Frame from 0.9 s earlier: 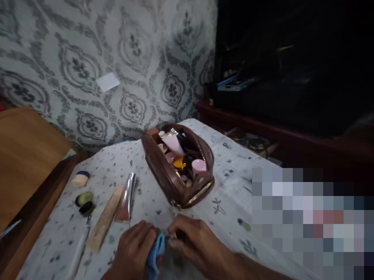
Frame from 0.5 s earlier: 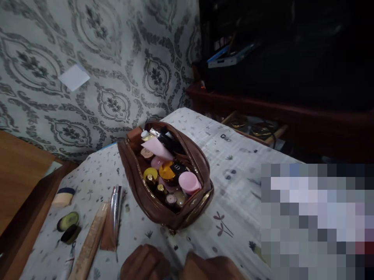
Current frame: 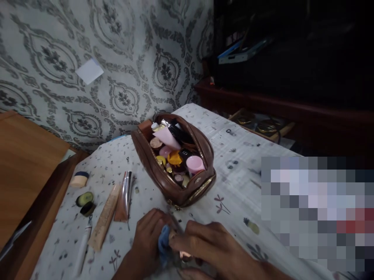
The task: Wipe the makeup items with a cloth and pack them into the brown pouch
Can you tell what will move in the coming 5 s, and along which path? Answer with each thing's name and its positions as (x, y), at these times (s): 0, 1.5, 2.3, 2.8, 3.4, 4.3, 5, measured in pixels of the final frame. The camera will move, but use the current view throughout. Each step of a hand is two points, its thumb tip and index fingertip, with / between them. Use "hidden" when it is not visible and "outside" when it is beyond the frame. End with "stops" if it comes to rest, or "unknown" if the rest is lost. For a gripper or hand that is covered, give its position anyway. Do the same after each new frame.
blue cloth: (164, 240) (161, 232) (138, 185) (132, 195) (134, 194) (135, 193) (140, 189)
slim beige tube with metallic cap: (183, 254) (177, 219) (175, 221) (199, 150) (150, 156) (145, 151) hidden
left hand: (171, 237)/(173, 232) (168, 226)/(166, 225) (142, 176)/(149, 165) (140, 179)/(141, 168) (140, 180)/(141, 169) (141, 181)/(141, 169) (143, 180)/(144, 163)
right hand: (184, 259)/(169, 246) (180, 217)/(184, 207) (200, 214)/(193, 205) (228, 151)/(223, 142) (162, 151)/(153, 152) (142, 143)/(137, 142) (144, 143)/(139, 144)

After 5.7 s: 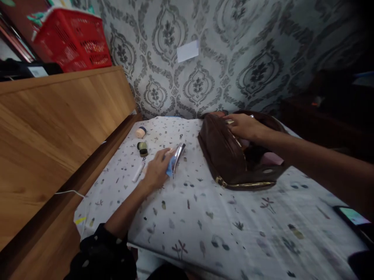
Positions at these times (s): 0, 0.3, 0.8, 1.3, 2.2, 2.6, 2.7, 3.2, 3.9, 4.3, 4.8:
blue cloth: (171, 166) (139, 164) (156, 160) (172, 170) (177, 173) (174, 170) (173, 170) (173, 172) (178, 179) (182, 180) hidden
white cosmetic stick: (139, 171) (145, 172) (160, 175) (182, 178) (189, 185) (183, 182) (182, 180) (184, 184) (185, 173) (193, 173) (201, 174)
left hand: (167, 163)/(173, 154) (141, 164)/(138, 165) (160, 160)/(162, 154) (181, 161)/(178, 169) (184, 163)/(180, 171) (180, 161)/(175, 169) (180, 161)/(175, 170) (180, 161)/(175, 170) (187, 168)/(191, 172) (190, 172)/(187, 185) unknown
right hand: (224, 126)/(220, 124) (245, 116)/(239, 110) (174, 182)/(172, 174) (181, 180)/(182, 179) (187, 176)/(186, 180) (180, 183)/(186, 185) (179, 185)/(186, 185) (184, 181)/(185, 190) (181, 182)/(190, 194) (191, 174)/(191, 169) (203, 173)/(197, 167)

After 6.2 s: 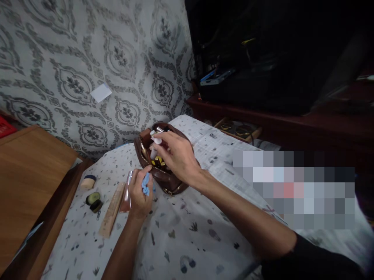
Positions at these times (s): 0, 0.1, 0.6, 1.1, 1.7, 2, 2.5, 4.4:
blue cloth: (146, 184) (146, 185) (146, 184) (147, 184) (149, 181) (151, 181) (134, 177) (128, 199)
white cosmetic stick: (155, 145) (151, 145) (144, 151) (146, 152) hidden hidden hidden hidden
shiny rose-gold tube: (127, 193) (127, 193) (127, 193) (127, 193) (127, 193) (127, 193) (127, 193) (130, 202)
left hand: (149, 175)/(152, 167) (149, 175)/(152, 167) (150, 174)/(152, 167) (151, 174)/(153, 165) (151, 174)/(143, 157) (153, 173)/(147, 156) (137, 171)/(133, 159) (130, 199)/(128, 192)
right hand: (156, 144)/(152, 139) (153, 142)/(149, 137) (147, 150)/(142, 148) (151, 152)/(147, 154) (141, 148)/(137, 142) (145, 142)/(141, 141) (174, 68)/(171, 84) (100, 192)/(107, 196)

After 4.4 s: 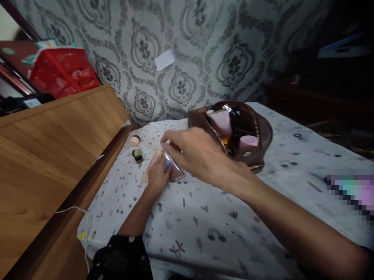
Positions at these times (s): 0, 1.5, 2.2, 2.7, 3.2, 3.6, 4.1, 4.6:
blue cloth: (167, 164) (158, 164) (149, 160) (143, 157) (174, 169) (172, 172) (172, 176) (170, 176)
small dark jar with black lid: (139, 159) (139, 159) (139, 157) (138, 156) (178, 165) (179, 169) (179, 173) (178, 174)
large peach tube: (151, 166) (164, 168) (165, 153) stops
shiny rose-gold tube: (174, 166) (174, 166) (174, 166) (174, 165) (173, 152) stops
left hand: (169, 165)/(168, 159) (163, 162)/(161, 162) (143, 155)/(143, 152) (147, 155)/(147, 153) (176, 159)/(179, 160) (169, 157)/(178, 160) (174, 159)/(174, 168) (175, 160)/(176, 166)
right hand: (166, 143)/(167, 149) (177, 187)/(173, 179) (181, 182)/(174, 176) (180, 178)/(174, 175) (178, 165)/(177, 163) (176, 174)/(177, 162) (177, 179)/(175, 166) (176, 181)/(172, 169)

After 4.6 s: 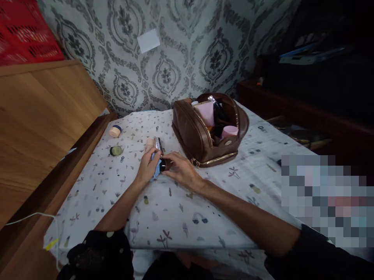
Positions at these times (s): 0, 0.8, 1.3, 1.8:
small dark jar with black lid: (165, 165) (164, 159) (164, 162) (171, 149)
left hand: (161, 150)/(162, 157) (155, 147)/(162, 154) (156, 147)/(160, 155) unknown
right hand: (162, 172)/(158, 159) (161, 164)/(163, 157) (161, 171)/(160, 157) (164, 161)/(166, 146)

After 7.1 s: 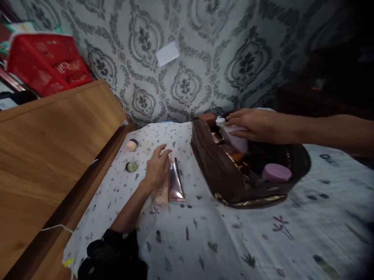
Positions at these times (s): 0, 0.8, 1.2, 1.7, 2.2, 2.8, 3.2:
blue cloth: hidden (131, 165) (151, 171) (193, 200) (174, 191) (171, 195) (180, 200)
green jar with dark lid: (131, 166) (147, 169) (156, 171) (170, 181) (189, 194) (182, 202) (190, 199)
left hand: (165, 156)/(170, 151) (135, 163)/(132, 164) (156, 163)/(156, 166) (193, 186)/(197, 183) (172, 169)/(180, 173) (176, 175)/(179, 180) (180, 179)/(187, 183)

